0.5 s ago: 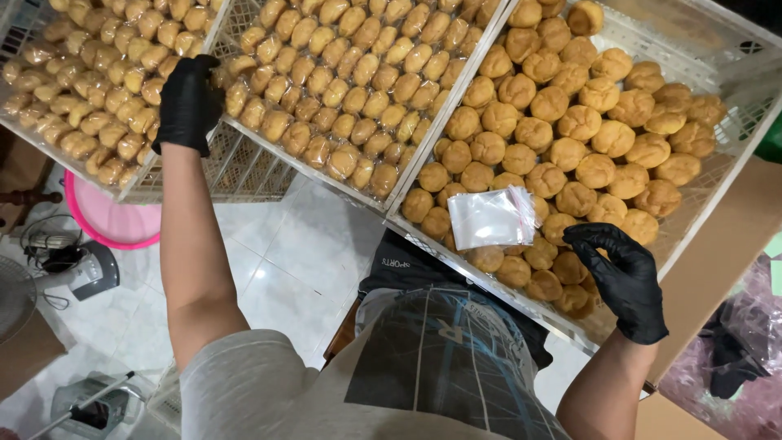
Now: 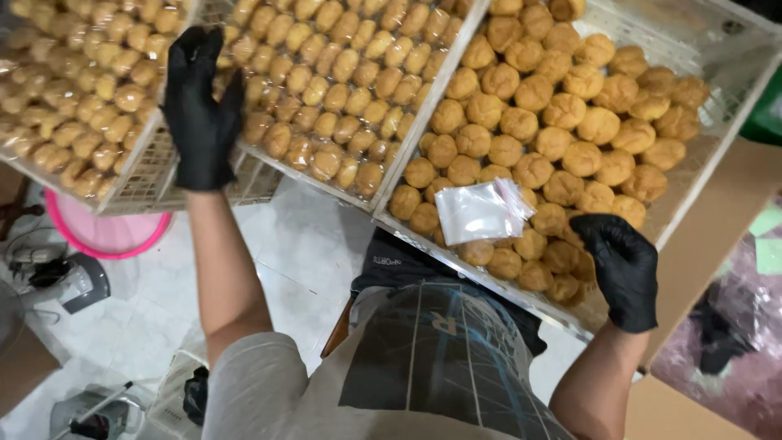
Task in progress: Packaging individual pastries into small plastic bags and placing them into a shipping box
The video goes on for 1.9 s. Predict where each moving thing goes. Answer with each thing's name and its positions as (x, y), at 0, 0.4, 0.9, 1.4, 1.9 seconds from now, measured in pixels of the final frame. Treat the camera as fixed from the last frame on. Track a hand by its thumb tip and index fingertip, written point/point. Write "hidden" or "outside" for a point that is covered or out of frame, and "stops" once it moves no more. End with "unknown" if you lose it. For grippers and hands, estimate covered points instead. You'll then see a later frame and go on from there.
round golden pastry: (566, 7) outside outside (557, 170) (558, 193)
left hand: (243, 75)/(214, 39) (496, 191)/(487, 155) (476, 179)/(485, 167) (482, 181)/(486, 168) (489, 188)/(486, 166)
right hand: (586, 228)/(579, 223) (564, 159)/(598, 110) outside (540, 188)/(556, 153) (531, 210)/(563, 188)

